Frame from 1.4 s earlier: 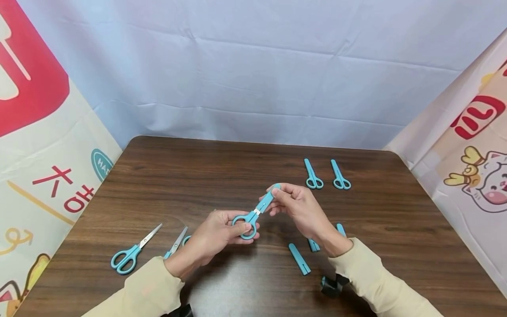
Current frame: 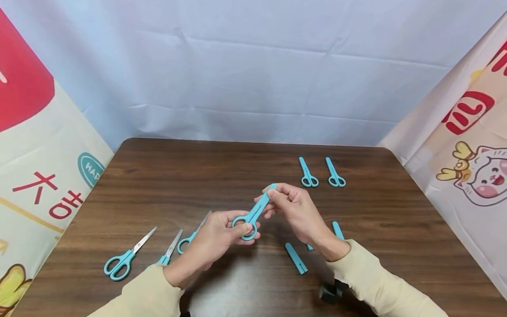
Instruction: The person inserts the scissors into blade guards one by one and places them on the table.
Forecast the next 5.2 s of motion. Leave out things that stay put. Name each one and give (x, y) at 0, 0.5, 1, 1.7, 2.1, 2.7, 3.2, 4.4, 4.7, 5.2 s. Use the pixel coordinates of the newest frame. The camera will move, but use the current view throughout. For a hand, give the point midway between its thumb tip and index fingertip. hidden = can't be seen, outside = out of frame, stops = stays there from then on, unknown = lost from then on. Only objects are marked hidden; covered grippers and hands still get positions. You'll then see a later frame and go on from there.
blue-handled scissors: (250, 219) (249, 220) (249, 219) (266, 206) (281, 197) (289, 180) (291, 169) (281, 177) stops
blue blade guard: (264, 200) (262, 200) (261, 200) (277, 188) (290, 179) (295, 162) (293, 153) (279, 164) stops
left hand: (262, 222) (260, 224) (259, 224) (245, 219) (218, 208) (179, 207) (139, 221) (119, 240) (123, 240) (126, 239)
right hand: (270, 192) (267, 196) (266, 195) (283, 180) (296, 173) (302, 156) (299, 146) (284, 158) (285, 158) (295, 155)

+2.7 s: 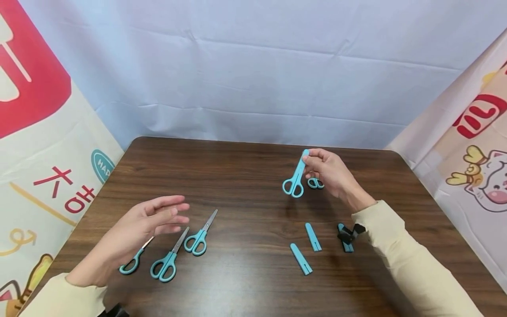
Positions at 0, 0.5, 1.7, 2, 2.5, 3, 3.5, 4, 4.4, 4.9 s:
blue-handled scissors: (295, 180) (297, 170) (287, 177) stops
blue blade guard: (302, 163) (300, 154) (285, 165) stops
left hand: (188, 204) (150, 217) (131, 234) (134, 234) (137, 234) (143, 239) (148, 247) stops
right hand: (308, 157) (306, 147) (291, 159) (292, 159) (301, 156) (322, 178) (343, 208) (347, 227) (345, 231) (345, 232)

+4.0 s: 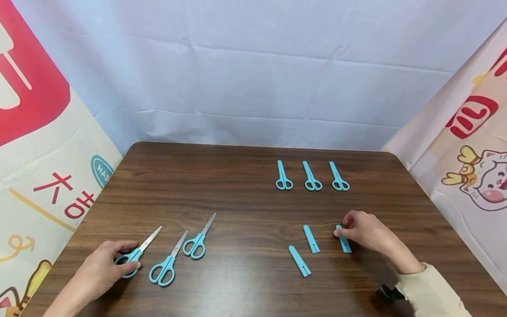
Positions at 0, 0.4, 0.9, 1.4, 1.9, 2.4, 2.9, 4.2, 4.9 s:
blue-handled scissors: (137, 253) (136, 253) (134, 250) (132, 240) (141, 230) (164, 225) (189, 223) (227, 225) (232, 226)
blue blade guard: (344, 240) (345, 239) (343, 240) (343, 235) (337, 216) (324, 201) (312, 190) (270, 181) (264, 189)
left hand: (146, 254) (146, 254) (143, 254) (144, 243) (153, 232) (174, 225) (201, 226) (238, 232) (242, 233)
right hand: (345, 228) (343, 232) (343, 233) (341, 230) (338, 209) (329, 196) (318, 185) (279, 177) (271, 185)

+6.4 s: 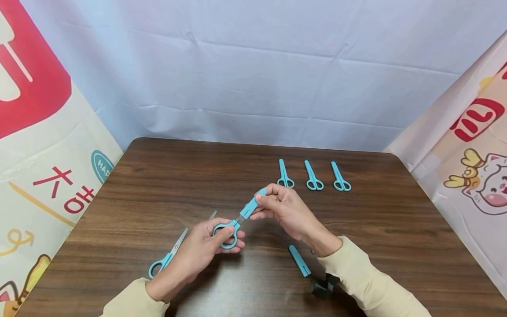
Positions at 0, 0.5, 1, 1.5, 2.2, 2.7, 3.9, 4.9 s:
blue-handled scissors: (234, 225) (237, 226) (236, 226) (238, 226) (235, 194) (238, 179) (246, 170) (251, 174)
blue blade guard: (253, 204) (251, 208) (248, 208) (250, 208) (241, 175) (243, 161) (246, 159) (251, 164)
left hand: (244, 229) (245, 229) (246, 229) (248, 231) (245, 195) (246, 179) (254, 170) (257, 174)
right hand: (262, 200) (259, 205) (255, 205) (258, 207) (300, 196) (328, 198) (337, 224) (325, 229)

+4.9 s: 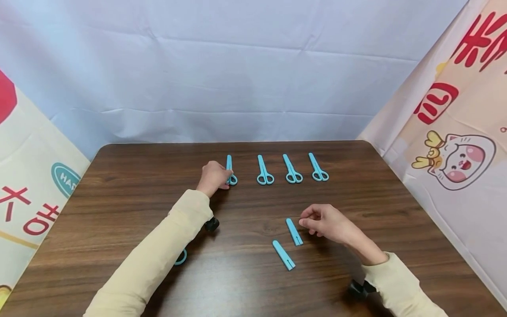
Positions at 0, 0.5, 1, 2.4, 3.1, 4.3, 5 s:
blue-handled scissors: (144, 276) (144, 276) (144, 276) (144, 276) (144, 276) (142, 275) (132, 266)
blue blade guard: (294, 232) (294, 232) (292, 232) (291, 233) (294, 233) (297, 214) (294, 211)
left hand: (237, 173) (231, 171) (219, 169) (172, 216) (162, 244) (157, 278) (145, 270)
right hand: (306, 221) (301, 221) (298, 222) (294, 226) (296, 227) (297, 206) (293, 203)

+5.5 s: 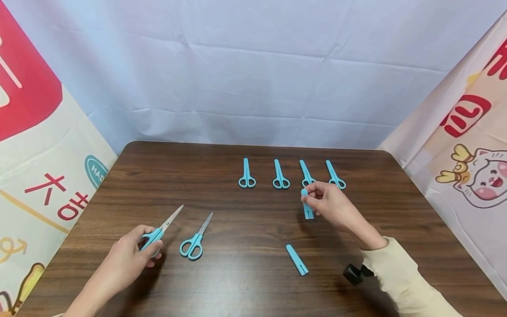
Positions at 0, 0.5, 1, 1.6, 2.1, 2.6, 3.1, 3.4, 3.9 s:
blue-handled scissors: (158, 234) (180, 222) (207, 218) (230, 221) (237, 224) stops
blue blade guard: (307, 204) (303, 193) (294, 185) (283, 181) (272, 183) (269, 184) (259, 195) (258, 198) (257, 200)
left hand: (167, 239) (188, 226) (216, 222) (240, 228) (245, 229) (245, 229) stops
right hand: (309, 197) (309, 185) (302, 178) (291, 175) (282, 176) (278, 177) (268, 187) (265, 189) (264, 194)

